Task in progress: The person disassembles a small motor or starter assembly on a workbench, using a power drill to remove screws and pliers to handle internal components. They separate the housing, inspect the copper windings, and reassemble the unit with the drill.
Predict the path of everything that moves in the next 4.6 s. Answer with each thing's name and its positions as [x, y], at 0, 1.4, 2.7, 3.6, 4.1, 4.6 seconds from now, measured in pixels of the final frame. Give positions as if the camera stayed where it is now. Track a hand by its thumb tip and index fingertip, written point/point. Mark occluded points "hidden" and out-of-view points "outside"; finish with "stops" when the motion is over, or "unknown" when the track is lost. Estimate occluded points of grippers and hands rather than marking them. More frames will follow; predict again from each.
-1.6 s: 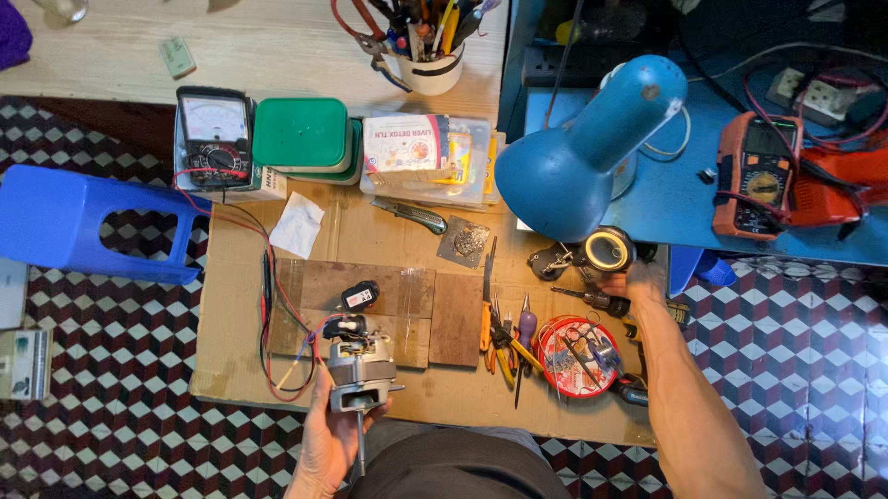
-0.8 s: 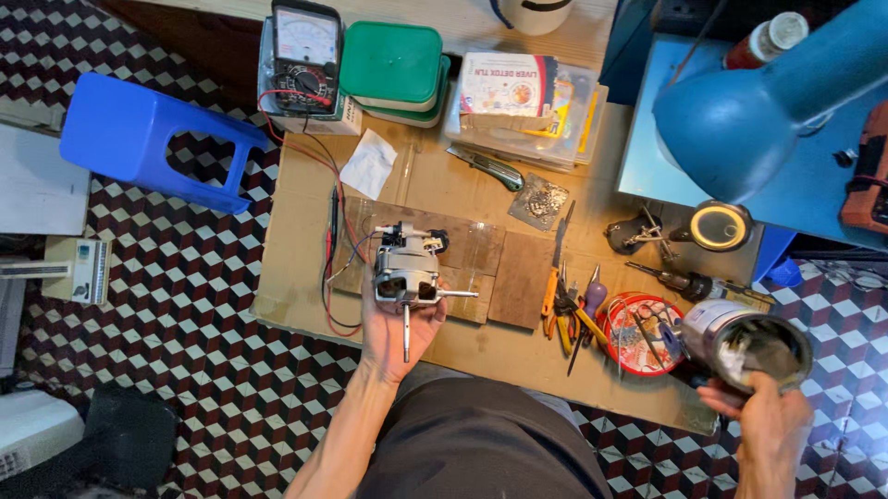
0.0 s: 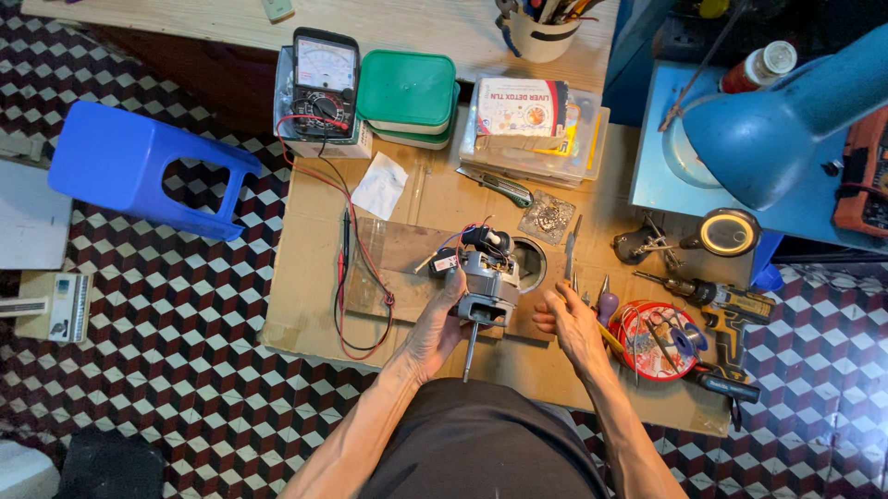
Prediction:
small electric motor: [488, 281] [524, 287] [539, 365] [563, 284] [571, 310] [572, 352]
left hand: [453, 276]/[486, 281] [532, 328]/[505, 264] [550, 343]/[536, 350] [522, 299]/[506, 230] [515, 316]/[503, 263] [503, 309]/[507, 287]
right hand: [552, 294]/[556, 285] [562, 311]/[559, 310] [551, 396]/[547, 314] [540, 297]/[586, 286] [555, 307]/[600, 305] [570, 349]/[590, 336]

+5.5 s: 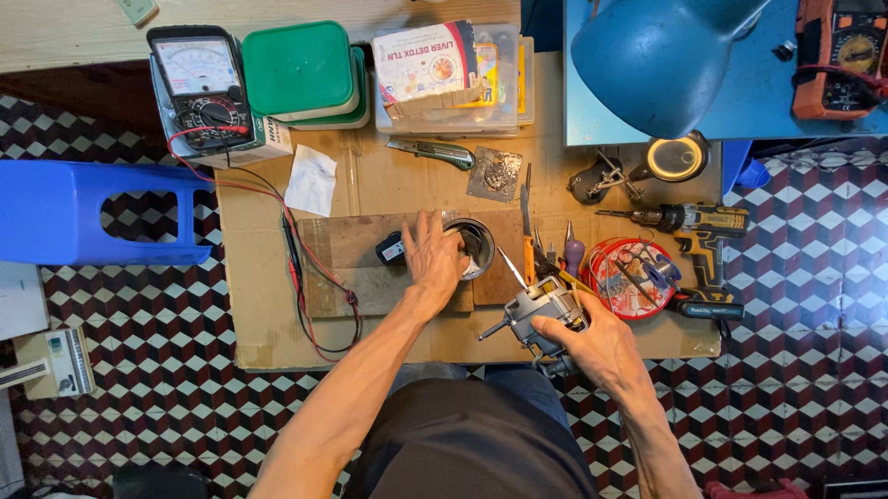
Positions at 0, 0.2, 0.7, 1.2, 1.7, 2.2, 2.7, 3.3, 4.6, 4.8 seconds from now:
small electric motor: [547, 317] [547, 316] [546, 317] [537, 311] [547, 319] [554, 315] [542, 315] [492, 273] [465, 251] [477, 260]
open metal can: [469, 247] [471, 247] [465, 248] [469, 244] [469, 244] [469, 244] [469, 244] [463, 244] [427, 242] [432, 237]
left hand: [466, 263]/[459, 246] [466, 263]/[461, 242] [435, 253]/[432, 236] [465, 256]/[465, 254] [477, 250]/[478, 250] [470, 252]/[465, 249] [434, 171]/[433, 193] [445, 233]/[440, 219] [432, 271]/[423, 221] [479, 309]/[478, 231]
right hand: [539, 322]/[572, 294] [538, 320]/[567, 292] [535, 320]/[570, 295] [524, 316]/[559, 290] [539, 326]/[573, 304] [544, 321]/[581, 296] [530, 323]/[566, 291] [466, 283]/[519, 276] [495, 190]/[530, 190] [605, 211]/[591, 211]

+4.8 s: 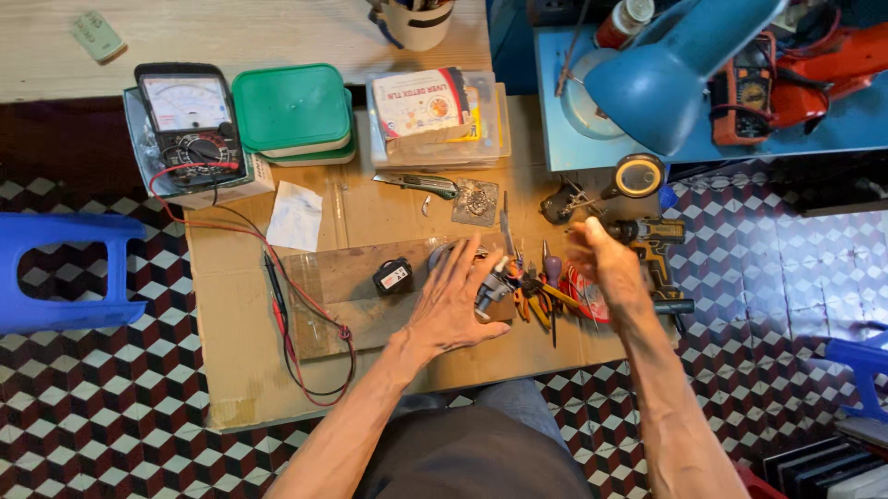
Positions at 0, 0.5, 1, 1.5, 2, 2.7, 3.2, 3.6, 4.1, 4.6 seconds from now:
yellow and black cordless drill: [655, 240] [655, 240] [657, 243] [774, 325] [710, 349] [622, 363] [605, 360] [604, 340] [607, 348] [608, 347]
left hand: [491, 324]/[485, 250] [499, 305]/[479, 253] [508, 297]/[467, 253] [486, 326]/[440, 241] [483, 308]/[465, 237] [467, 308]/[466, 242] [468, 303]/[467, 242] [471, 304]/[468, 240] [474, 302]/[467, 242] [469, 304]/[458, 287]
right hand: [593, 223]/[573, 227] [678, 291]/[666, 297] [638, 267]/[649, 261] [720, 346]/[725, 327] [661, 351]/[667, 321] [591, 391]/[586, 360] [570, 388]/[568, 371] [568, 369]/[574, 360] [570, 374]/[573, 367] [569, 374]/[575, 367]

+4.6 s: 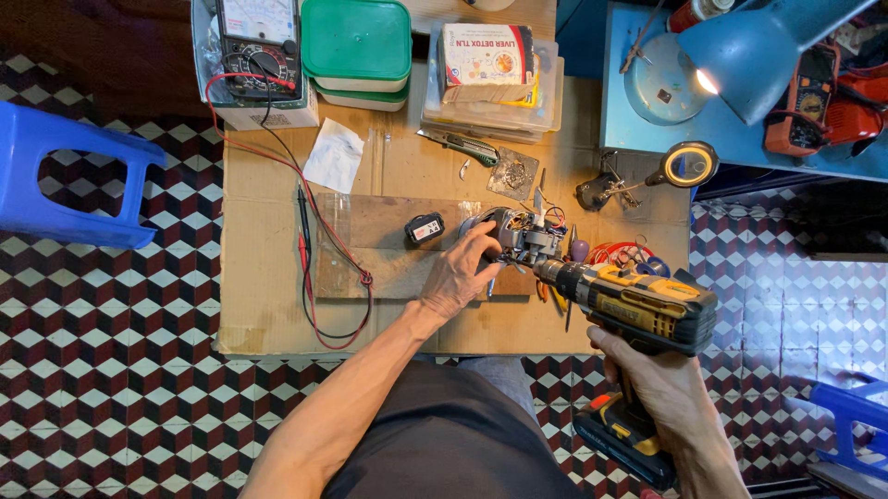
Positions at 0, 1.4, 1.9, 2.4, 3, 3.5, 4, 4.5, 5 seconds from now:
small electric motor: [520, 238] [525, 240] [523, 239] [520, 240] [521, 238] [499, 234] [484, 233] stops
yellow and black cordless drill: [645, 313] [684, 355] [707, 379] [656, 363] [685, 347] [668, 275] [641, 256] [627, 258] [625, 257]
left hand: [498, 266]/[492, 246] [500, 263]/[497, 255] [500, 265]/[499, 257] [499, 266]/[499, 256] [546, 266]/[497, 203] [517, 257]/[477, 196] [502, 263]/[458, 199] stops
right hand: [598, 339]/[601, 336] [630, 371]/[632, 346] [656, 379]/[660, 354] [612, 375]/[613, 365] [644, 356]/[639, 338] [649, 304]/[641, 291] [631, 288]/[622, 279] [617, 291]/[607, 280] [616, 290]/[604, 279]

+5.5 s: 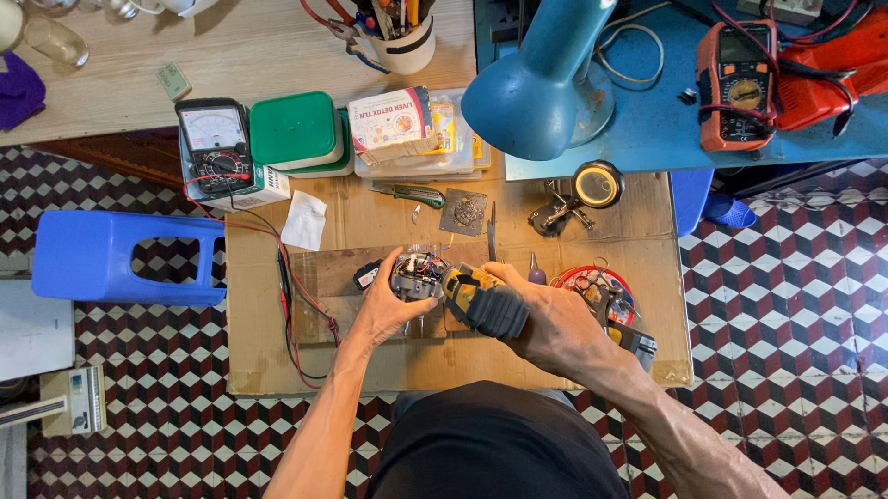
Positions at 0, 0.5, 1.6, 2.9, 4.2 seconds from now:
yellow and black cordless drill: [493, 304] [498, 305] [491, 330] [523, 374] [472, 380]
right hand: [496, 324]/[487, 271] [499, 329]/[488, 267] [496, 359]/[493, 288] [493, 398]/[502, 387] [461, 410]/[486, 348]

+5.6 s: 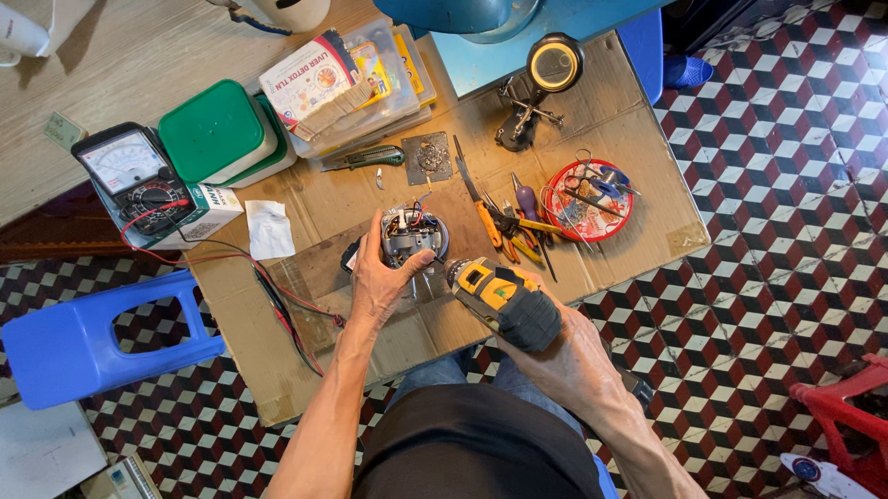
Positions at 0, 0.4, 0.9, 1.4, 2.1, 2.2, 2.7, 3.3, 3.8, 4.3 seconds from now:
small electric motor: [411, 240] [410, 240] [410, 239] [412, 238] [402, 245] [400, 249] [400, 260] [415, 239] [427, 237] [426, 235]
yellow and black cordless drill: [509, 306] [508, 308] [508, 309] [623, 307] [710, 219] [700, 202] [650, 148] [644, 141] stops
left hand: [432, 256]/[377, 211] [433, 256]/[377, 210] [432, 255]/[378, 210] [431, 256]/[378, 210] [419, 270]/[368, 221] [415, 276]/[364, 228] [421, 288]/[368, 230] [440, 263]/[379, 212] [453, 259]/[387, 207] [452, 259]/[388, 206]
right hand: [497, 341]/[510, 279] [499, 340]/[508, 297] [496, 338]/[508, 302] [583, 323]/[585, 299] [691, 212]/[684, 205] [680, 198]/[670, 195] [637, 158]/[630, 169] [447, 271]/[451, 251] [452, 269]/[457, 255] [452, 267]/[458, 257]

